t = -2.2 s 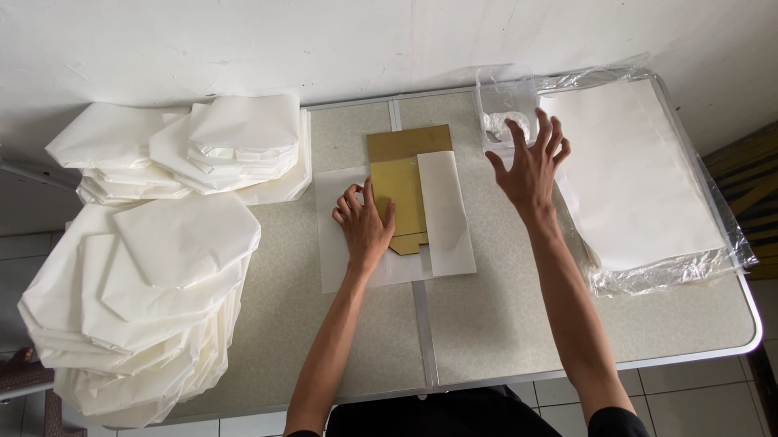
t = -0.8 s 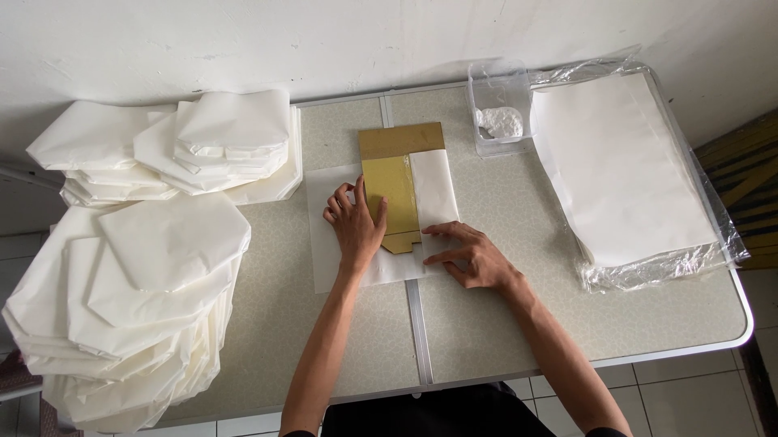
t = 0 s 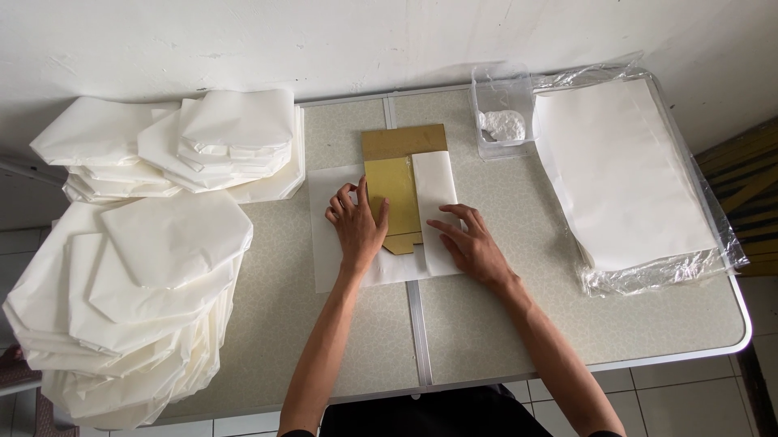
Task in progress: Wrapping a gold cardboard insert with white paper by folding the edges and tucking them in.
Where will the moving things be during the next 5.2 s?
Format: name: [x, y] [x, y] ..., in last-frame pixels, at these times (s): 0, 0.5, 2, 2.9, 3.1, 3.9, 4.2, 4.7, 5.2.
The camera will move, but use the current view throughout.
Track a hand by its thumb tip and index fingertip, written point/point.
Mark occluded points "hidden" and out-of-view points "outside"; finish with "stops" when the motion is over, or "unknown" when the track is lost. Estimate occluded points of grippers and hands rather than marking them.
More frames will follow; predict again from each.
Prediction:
white wrapping paper sheet: [396, 259] [396, 260] [398, 260] [386, 255] [386, 254] [416, 221] stops
gold cardboard insert: [395, 182] [395, 184] [396, 184] [394, 184] [394, 183] [407, 143] stops
left hand: [386, 202]/[365, 180] [386, 202]/[366, 182] [387, 203]/[366, 183] [339, 219]/[323, 206] [339, 218]/[332, 195] [425, 212]/[411, 185] [427, 215]/[413, 178] stops
right hand: [447, 235]/[430, 223] [431, 260]/[422, 226] [425, 237]/[428, 186] [441, 217]/[435, 188] [441, 216]/[438, 188] [440, 218]/[435, 189] [440, 219]/[433, 193] [441, 219]/[434, 193] [424, 251]/[427, 195]

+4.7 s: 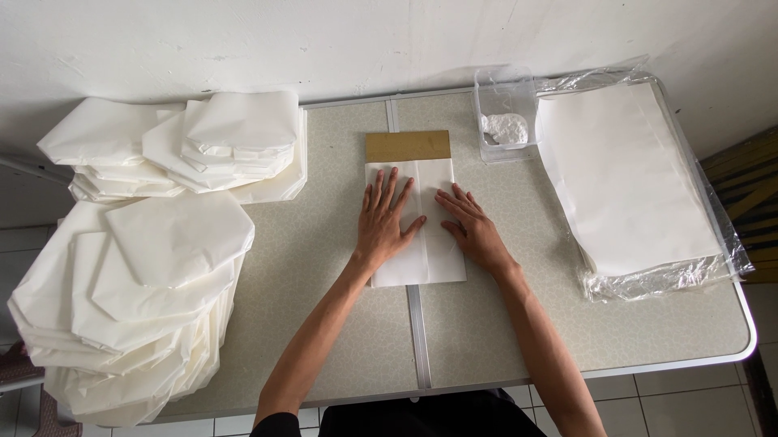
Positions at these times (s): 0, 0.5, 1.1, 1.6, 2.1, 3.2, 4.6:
right hand: [442, 222]/[435, 195] [424, 254]/[428, 197] [423, 274]/[420, 206] [424, 275]/[421, 206] [423, 274]/[423, 201] [406, 199]/[430, 134] [451, 209]/[459, 181]

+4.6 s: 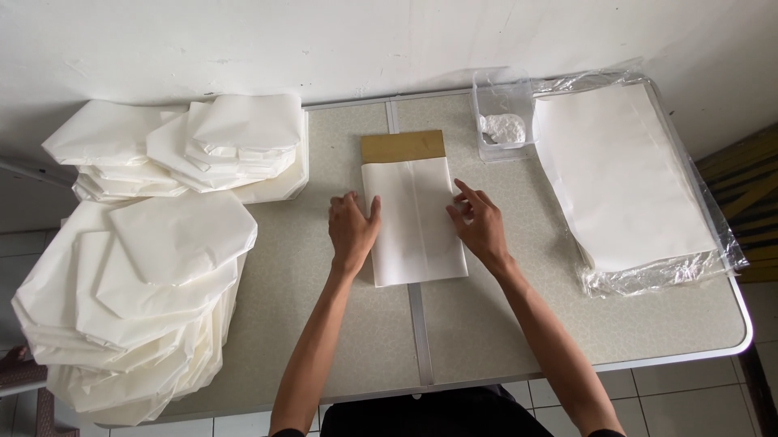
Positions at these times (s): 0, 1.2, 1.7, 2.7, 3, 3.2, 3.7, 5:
left hand: [377, 200]/[354, 196] [385, 217]/[380, 212] [384, 228]/[361, 196] [374, 210]/[359, 179] [437, 199]/[447, 186] [438, 181]/[440, 178] [425, 181]/[434, 172] [422, 184]/[439, 175]
right hand: [450, 209]/[457, 182] [454, 215]/[475, 182] [450, 213]/[470, 177] [447, 218]/[460, 186] [446, 217]/[461, 185] [448, 213]/[460, 186] [437, 176]/[445, 132] [460, 288]/[470, 220]

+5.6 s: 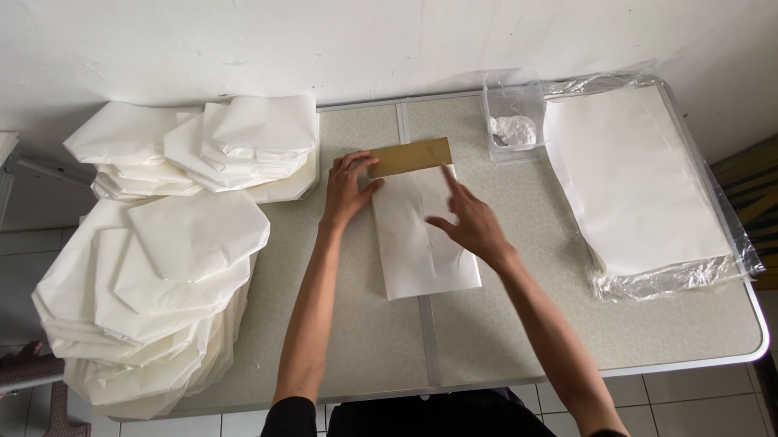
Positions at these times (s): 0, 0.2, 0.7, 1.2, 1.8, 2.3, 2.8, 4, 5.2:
left hand: [386, 181]/[378, 161] [382, 181]/[376, 158] [382, 175]/[375, 159] [382, 177]/[376, 158] [378, 178]/[371, 154] [420, 277]/[398, 245] [422, 295]/[398, 252] [421, 264]/[394, 245] [427, 215]/[426, 216]
right hand: [426, 223]/[442, 165] [373, 192]/[379, 136] [363, 198]/[379, 129] [369, 267]/[382, 190] [424, 239]/[422, 194] [429, 302]/[422, 224] [439, 286]/[422, 225] [444, 249]/[425, 201] [456, 264]/[443, 192]

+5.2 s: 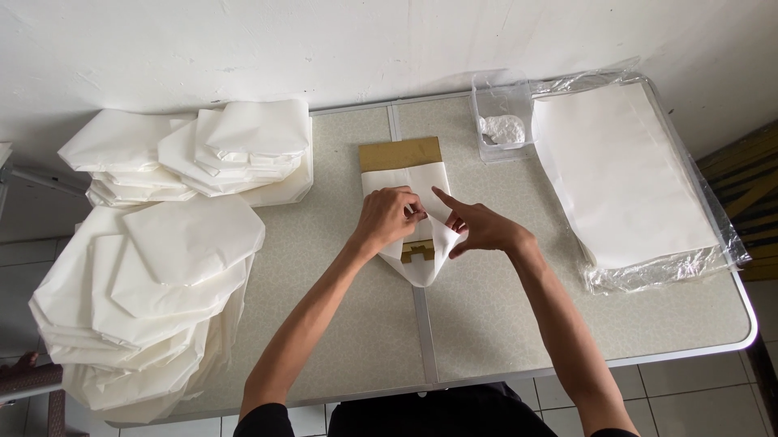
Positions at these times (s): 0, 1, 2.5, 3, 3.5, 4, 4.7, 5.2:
white wrapping paper sheet: [416, 221] [410, 215] [403, 208] [403, 209] [404, 208] [409, 211] stops
left hand: [422, 214]/[421, 215] [386, 243]/[389, 238] [394, 249]/[397, 225] [395, 247]/[394, 223] [397, 236]/[388, 227] [399, 221]/[390, 217] [426, 195]/[425, 197] [382, 227]/[402, 188]
right hand: [451, 262]/[437, 191] [450, 238]/[442, 205] [432, 236]/[399, 248] [438, 231]/[396, 223] [442, 223]/[441, 192] [443, 228]/[441, 200] [443, 225]/[444, 214] [445, 221]/[446, 219]

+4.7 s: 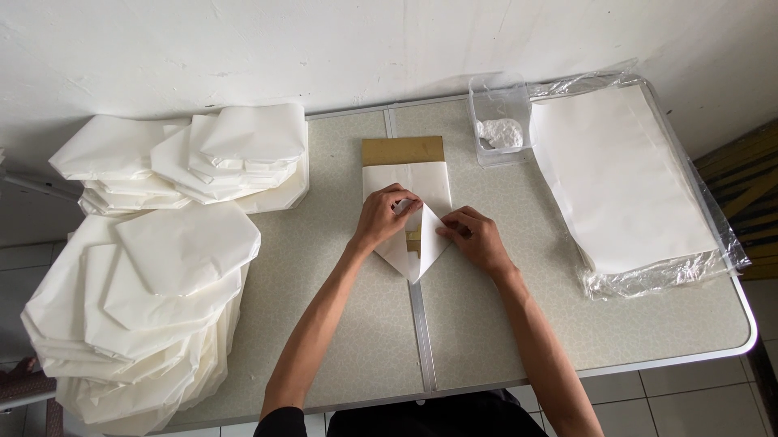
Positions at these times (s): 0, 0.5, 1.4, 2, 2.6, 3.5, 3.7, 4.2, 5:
left hand: [422, 201]/[422, 202] [378, 233]/[398, 194] [402, 205]/[395, 177] [423, 200]/[395, 164] [420, 200]/[390, 164] [424, 205]/[390, 163] [417, 204]/[390, 163] [424, 205]/[391, 161] [417, 203]/[391, 159]
right hand: [440, 231]/[441, 219] [442, 226]/[443, 224] [421, 201]/[440, 178] [427, 200]/[455, 160] [428, 250]/[444, 198] [384, 237]/[411, 175] [379, 252]/[401, 174] [405, 281]/[431, 198] [385, 226]/[415, 166]

